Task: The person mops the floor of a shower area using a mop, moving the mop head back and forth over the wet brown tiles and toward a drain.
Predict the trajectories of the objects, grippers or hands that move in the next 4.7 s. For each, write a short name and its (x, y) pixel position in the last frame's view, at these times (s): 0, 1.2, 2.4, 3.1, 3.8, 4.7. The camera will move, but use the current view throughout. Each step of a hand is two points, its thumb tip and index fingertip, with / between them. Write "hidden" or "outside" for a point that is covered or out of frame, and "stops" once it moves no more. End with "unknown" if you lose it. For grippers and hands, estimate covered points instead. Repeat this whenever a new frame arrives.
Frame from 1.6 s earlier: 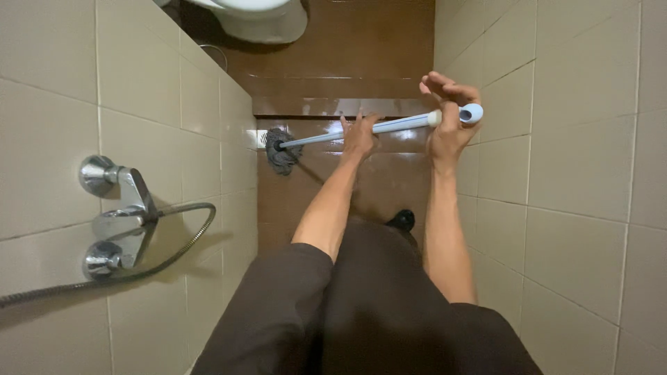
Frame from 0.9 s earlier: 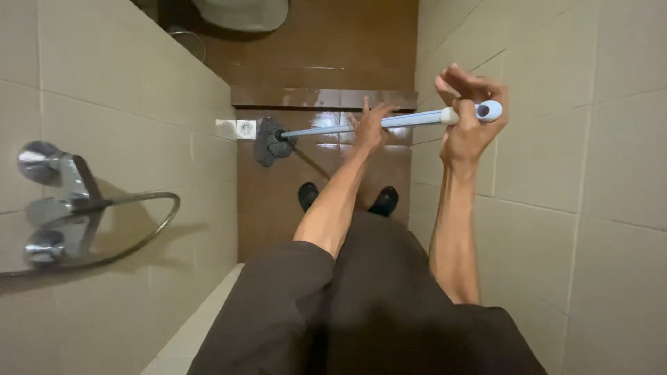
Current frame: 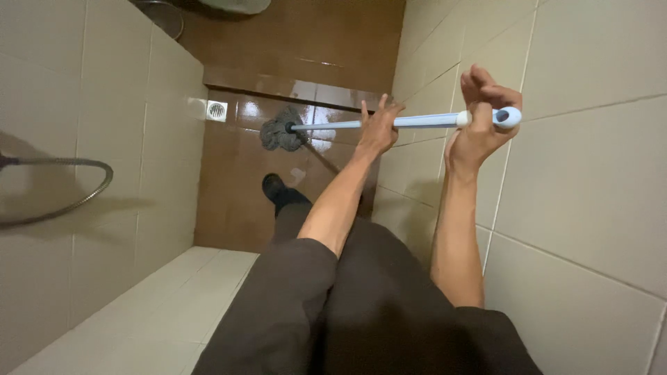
mop with light blue handle and grey head: (396, 123) (311, 33) (389, 99) (417, 121) (358, 90) (293, 76)
left hand: (388, 129)/(403, 105) (313, 64)/(326, 38) (388, 114)/(410, 93) (412, 128)/(433, 112) (355, 110)/(367, 83) (298, 96)/(308, 71)
right hand: (480, 103)/(489, 88) outside (469, 70)/(475, 52) (519, 111)/(543, 90) (424, 59)/(427, 47) (337, 43)/(335, 35)

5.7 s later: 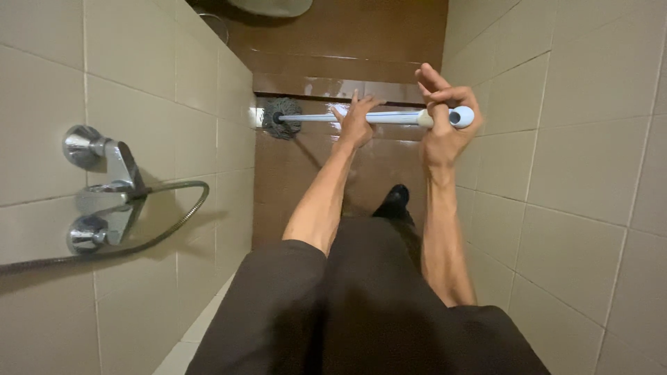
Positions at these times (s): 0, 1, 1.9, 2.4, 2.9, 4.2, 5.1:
mop with light blue handle and grey head: (371, 118) (480, 134) (452, 139) (401, 131) (365, 136) (413, 146) (444, 151)
left hand: (372, 129)/(384, 102) (456, 138)/(479, 116) (429, 144)/(446, 123) (387, 142)/(402, 117) (362, 147)/(370, 118) (402, 151)/(420, 129) (429, 152)/(439, 133)
right hand: (438, 103)/(435, 97) (587, 114)/(590, 110) (542, 113)/(540, 106) (469, 100)/(469, 90) (426, 109)/(424, 99) (488, 134)/(496, 126) (526, 138)/(526, 136)

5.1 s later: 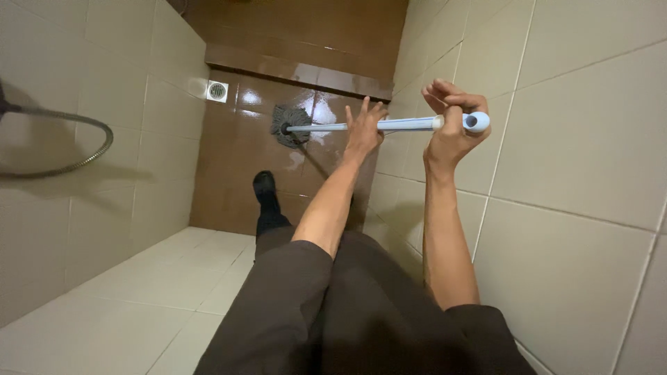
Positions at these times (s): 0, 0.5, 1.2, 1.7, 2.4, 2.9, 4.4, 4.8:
mop with light blue handle and grey head: (384, 125) (372, 127) (299, 132) (286, 138) (340, 139) (386, 142) (322, 138) (288, 146)
left hand: (377, 132)/(387, 112) (370, 136)/(378, 110) (308, 139)/(313, 118) (299, 143)/(304, 120) (343, 144)/(360, 127) (380, 147)/(400, 127) (327, 148)/(337, 121) (299, 151)/(308, 128)
right hand: (452, 104)/(450, 99) (437, 105)/(437, 98) (338, 114)/(336, 87) (325, 118)/(325, 97) (393, 123)/(393, 102) (448, 128)/(451, 105) (369, 123)/(375, 95) (329, 133)/(331, 108)

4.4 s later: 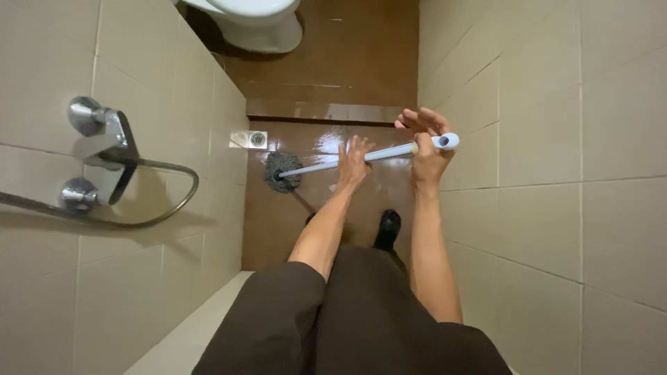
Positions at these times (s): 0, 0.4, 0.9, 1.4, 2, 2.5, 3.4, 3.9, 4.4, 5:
mop with light blue handle and grey head: (368, 156) (338, 167) (356, 164) (409, 161) (444, 159) (437, 161) (376, 161) (368, 163) (393, 162) (446, 150)
left hand: (366, 167)/(373, 142) (340, 173)/(347, 152) (354, 175)/(372, 153) (405, 168)/(419, 148) (430, 164)/(447, 145) (421, 167)/(435, 148) (369, 167)/(379, 146) (366, 174)/(374, 152) (391, 175)/(404, 154) (432, 157)/(450, 141)
right hand: (419, 134)/(422, 110) (384, 147)/(384, 126) (410, 145)/(415, 122) (473, 142)/(478, 120) (516, 135)/(521, 114) (504, 144)/(509, 123) (431, 148)/(433, 131) (423, 157)/(427, 134) (463, 152)/(464, 129) (550, 115)/(530, 108)

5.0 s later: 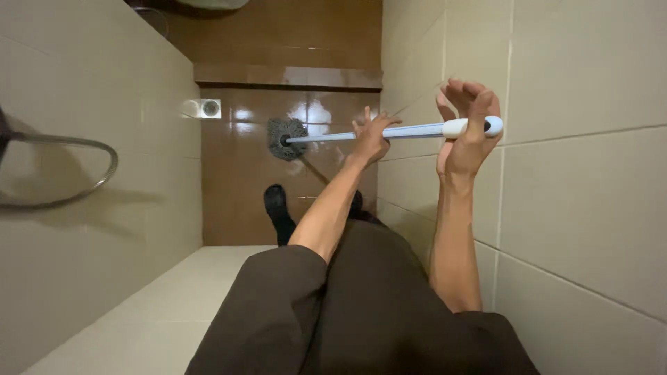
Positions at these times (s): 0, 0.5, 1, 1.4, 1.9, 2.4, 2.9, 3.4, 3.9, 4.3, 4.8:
mop with light blue handle and grey head: (388, 132) (391, 128) (363, 130) (334, 136) (265, 161) (235, 191) (245, 203) (250, 213) (262, 222) (256, 237) (248, 245)
left hand: (381, 138)/(400, 119) (383, 134)/(395, 117) (359, 139)/(365, 119) (330, 143)/(336, 119) (276, 158)/(271, 132) (248, 177)/(241, 157) (264, 188)/(246, 168) (269, 184)/(259, 170) (259, 199)/(256, 177) (255, 213)/(255, 205) (259, 218)/(242, 209)
right hand: (487, 94)/(468, 85) (462, 105)/(464, 80) (424, 111)/(424, 90) (381, 111)/(373, 91) (286, 138)/(263, 116) (234, 176)/(203, 160) (240, 190)/(216, 170) (252, 216)/(216, 198) (266, 229)/(229, 209) (256, 245)/(220, 224) (245, 257)/(207, 232)

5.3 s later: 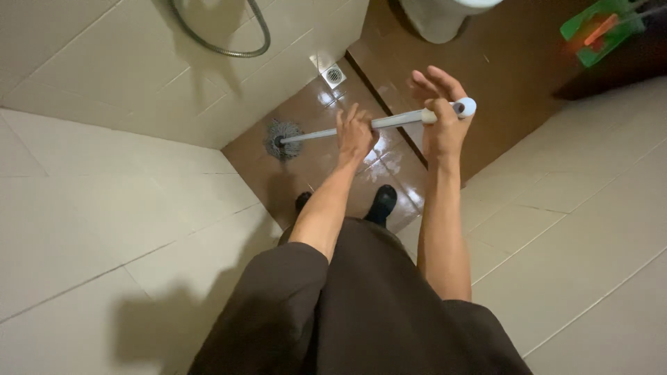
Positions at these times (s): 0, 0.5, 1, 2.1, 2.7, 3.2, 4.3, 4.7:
mop with light blue handle and grey head: (376, 124) (347, 127) (347, 123) (394, 123) (427, 123) (427, 110) (376, 114) (353, 117)
left hand: (369, 130)/(371, 117) (340, 129)/(345, 120) (355, 126)/(356, 116) (397, 132)/(404, 119) (423, 132)/(431, 117) (410, 108)/(424, 100) (369, 126)/(374, 118) (347, 113)/(358, 107)
right hand: (431, 106)/(430, 71) (393, 107)/(390, 74) (398, 102)/(396, 72) (468, 95)/(467, 66) (515, 94)/(523, 62) (523, 79)/(534, 40) (445, 86)/(440, 56) (413, 91)/(407, 58)

